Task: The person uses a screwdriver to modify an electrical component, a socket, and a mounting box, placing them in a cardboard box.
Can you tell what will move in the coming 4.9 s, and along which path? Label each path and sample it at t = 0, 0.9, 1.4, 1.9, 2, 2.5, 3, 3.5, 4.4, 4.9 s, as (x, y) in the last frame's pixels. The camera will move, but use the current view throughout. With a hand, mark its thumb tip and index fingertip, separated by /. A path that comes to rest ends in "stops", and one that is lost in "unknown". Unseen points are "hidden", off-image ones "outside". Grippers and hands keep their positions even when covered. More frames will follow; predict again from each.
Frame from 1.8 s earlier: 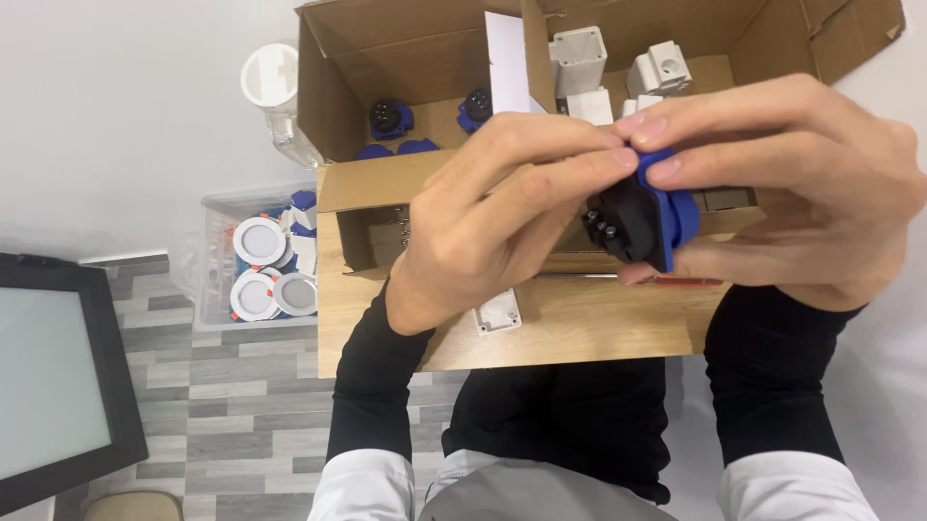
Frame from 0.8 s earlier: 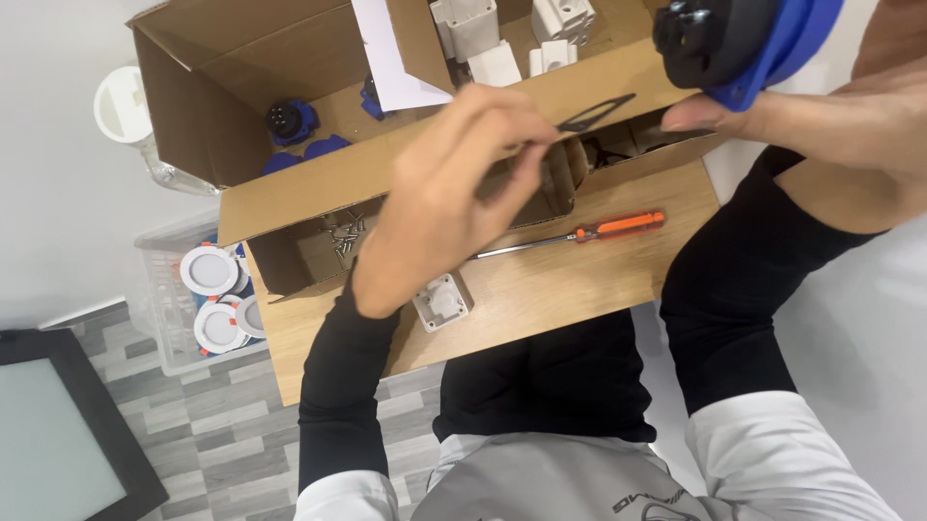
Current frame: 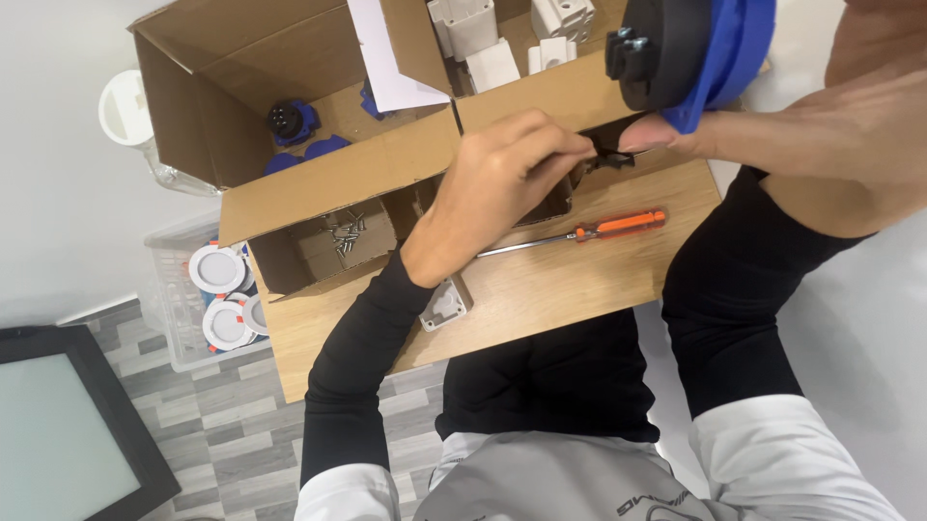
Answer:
blue and black socket with flip lid: (688, 52) (494, 139) (126, 178) (38, 253) (78, 253) (3, 322) (107, 307) (176, 300) (259, 215) (250, 158)
orange-handled screwdriver: (574, 236) (574, 236) (574, 236) (574, 236) (574, 236) (573, 229) (604, 212) (549, 172) (508, 129) (521, 117)
left hand: (586, 155)/(584, 147) (531, 188)/(460, 54) (250, 223)/(16, 163) (191, 281)/outside (209, 287)/outside (110, 359)/outside (204, 280)/(68, 258) (231, 245)/(143, 255) (291, 177)/(257, 184) (267, 122)/(268, 127)
right hand: (640, 89)/(784, 5) (477, 187)/(492, 110) (612, 258)/(593, 231) (601, 258)/(598, 237) (569, 268)/(564, 247) (553, 244)/(543, 232) (601, 228)/(582, 209) (547, 145)/(518, 157) (542, 92)/(447, 148) (527, 64)/(446, 102)

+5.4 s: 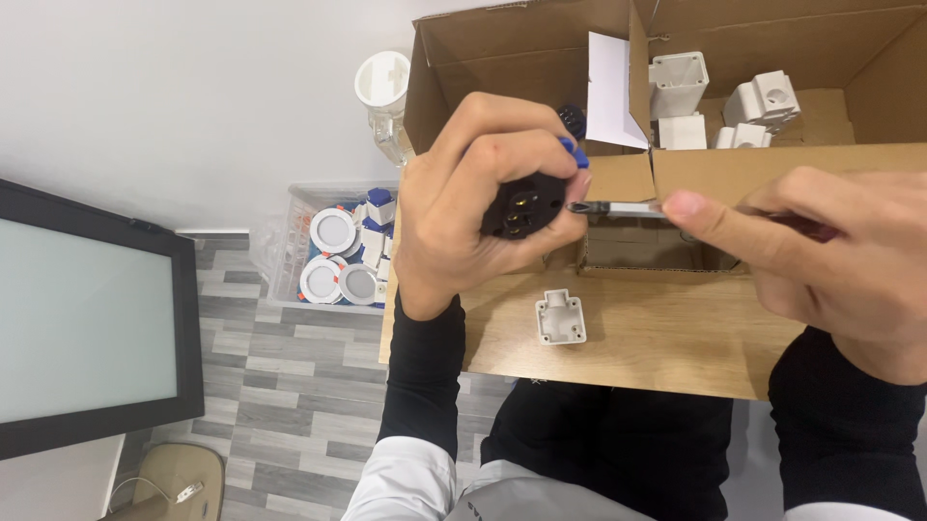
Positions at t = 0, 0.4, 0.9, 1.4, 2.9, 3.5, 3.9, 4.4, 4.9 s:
blue and black socket with flip lid: (530, 197) (543, 193) (544, 159) (544, 157) (562, 150) (483, 137) (453, 153) (460, 162) (464, 162)
orange-handled screwdriver: (746, 216) (733, 203) (718, 176) (725, 214) (703, 188) (749, 264) (850, 426) (845, 426) (799, 423)
left hand: (576, 161)/(563, 161) (590, 171)/(577, 162) (577, 157)/(570, 141) (573, 116)/(581, 126) (604, 111)/(580, 114) (572, 98)/(504, 93) (554, 100)/(467, 115) (564, 108)/(474, 126) (565, 110)/(479, 125)
right hand: (781, 190)/(685, 202) (731, 165)/(667, 191) (747, 150)/(645, 161) (759, 170)/(662, 177) (706, 166)/(641, 166) (738, 270)/(703, 221) (788, 517)/(735, 426) (771, 514)/(725, 425) (724, 519)/(688, 434)

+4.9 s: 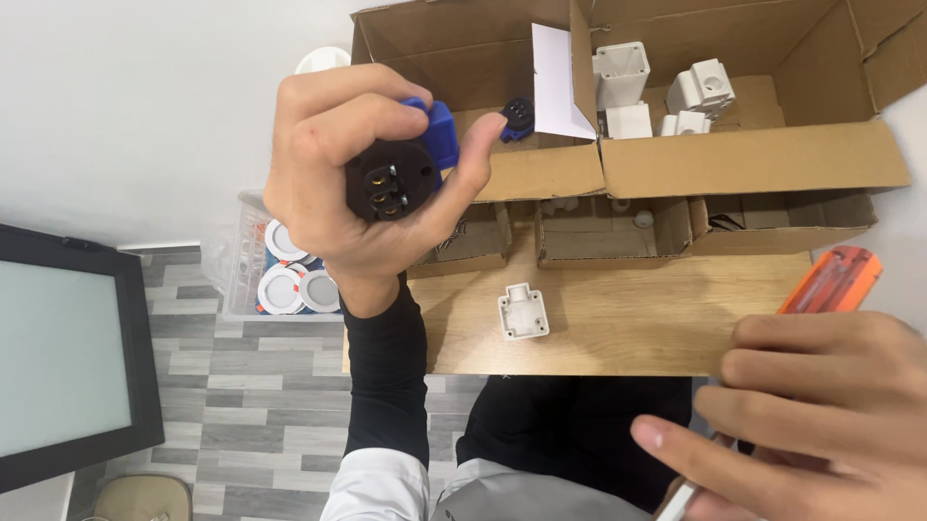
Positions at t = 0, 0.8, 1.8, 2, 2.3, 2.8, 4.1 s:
blue and black socket with flip lid: (401, 165) (401, 169) (411, 169) (410, 171) (414, 173) (404, 164) (468, 83)
orange-handled screwdriver: (746, 412) (709, 411) (735, 403) (750, 409) (767, 406) (752, 396) (682, 406)
left hand: (505, 106)/(411, 125) (505, 108)/(412, 129) (505, 112)/(416, 121) (505, 112)/(416, 122) (505, 114)/(421, 126) (504, 114)/(408, 119) (406, 46)/outside
right hand: (684, 510)/(646, 427) (648, 481)/(618, 411) (632, 439)/(671, 437) (628, 446)/(702, 451) (645, 457)/(717, 456) (640, 443)/(683, 445) (748, 412)/(754, 403)

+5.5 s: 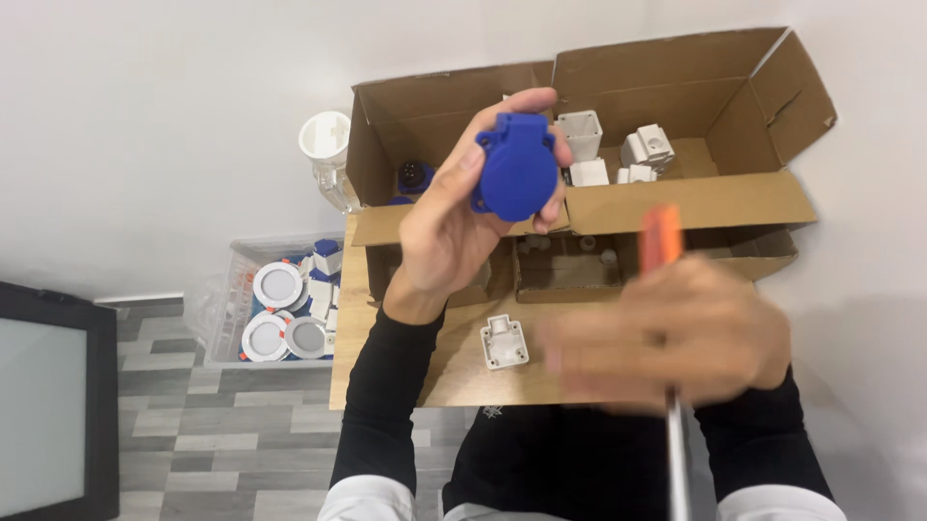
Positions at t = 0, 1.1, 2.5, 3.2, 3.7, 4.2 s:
blue and black socket with flip lid: (516, 169) (561, 215) (543, 217) stops
orange-handled screwdriver: (671, 369) (669, 258) (719, 206) (666, 268) (660, 268) (654, 267)
left hand: (483, 156)/(550, 103) (515, 183)/(585, 126) (477, 172)/(597, 149) (493, 193)/(598, 146) (497, 199)/(597, 149) (500, 202)/(597, 148)
right hand: (577, 388)/(557, 365) (556, 262)/(590, 177) (674, 224)/(602, 186) (550, 284)/(592, 209) (540, 277)/(590, 203) (532, 276)/(586, 203)

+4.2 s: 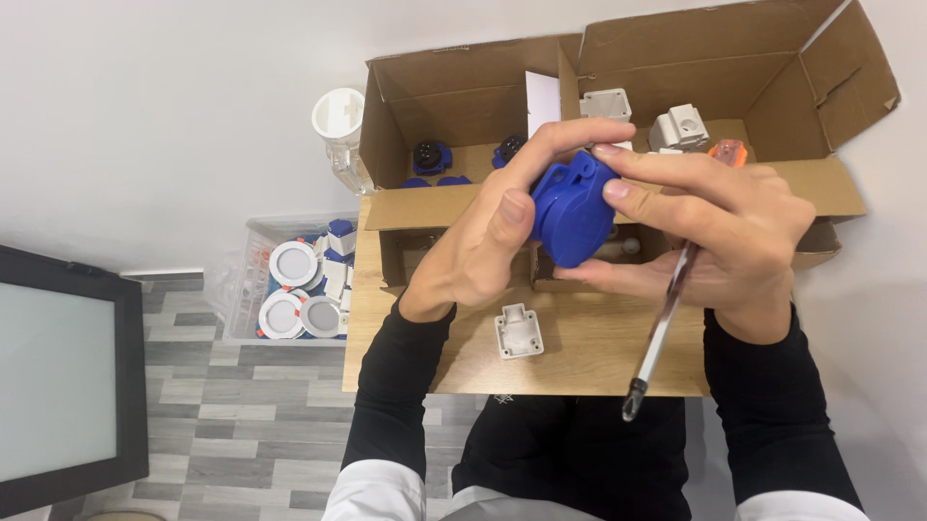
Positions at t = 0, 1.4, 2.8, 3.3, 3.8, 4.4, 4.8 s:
blue and black socket with flip lid: (572, 210) (571, 167) (609, 186) (619, 187) (625, 183) (631, 183) (615, 197)
orange-handled screwdriver: (684, 263) (695, 259) (741, 269) (748, 269) (763, 265) (774, 284) (764, 287)
left hand: (521, 195)/(628, 133) (578, 206)/(595, 99) (631, 237)/(609, 133) (605, 222)/(618, 147) (612, 225)/(616, 150) (612, 252)/(593, 121) (608, 231)/(607, 140)
right hand: (550, 268)/(612, 193) (590, 232)/(635, 172) (660, 183)/(670, 153) (674, 191)/(667, 178) (683, 203)/(687, 130) (676, 211)/(702, 187) (685, 187)/(675, 219)

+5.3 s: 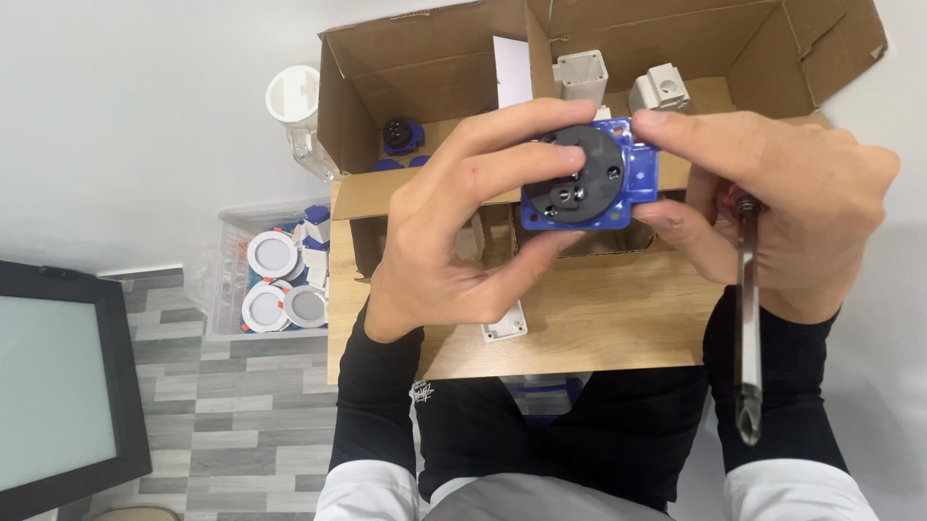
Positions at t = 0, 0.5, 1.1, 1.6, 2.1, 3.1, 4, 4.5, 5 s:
blue and black socket with flip lid: (582, 177) (588, 175) (561, 190) (427, 79) (425, 93) hidden hidden hidden hidden
orange-handled screwdriver: (747, 268) (767, 277) (739, 269) (619, 272) (528, 328) (628, 287) (618, 311) (631, 309) (626, 316)
white mounting box: (504, 320) (504, 320) (504, 320) (504, 320) (496, 310) (511, 215) (515, 241) (529, 237) (525, 234)
left hand: (584, 218)/(573, 156) (574, 244)/(550, 109) (584, 239)/(566, 136) (478, 95)/(434, 67) (453, 106)/(432, 66) (510, 221)/(515, 109) (488, 273)/(560, 149) (471, 265)/(561, 147) (469, 262)/(554, 145)
right hand: (639, 198)/(657, 121) (657, 185)/(670, 157) (643, 157)/(643, 188) (542, 258)/(533, 221) (508, 359)/(492, 322) (547, 253)/(537, 220) (511, 283)/(598, 236) (569, 231)/(590, 212) (577, 267)/(590, 171)

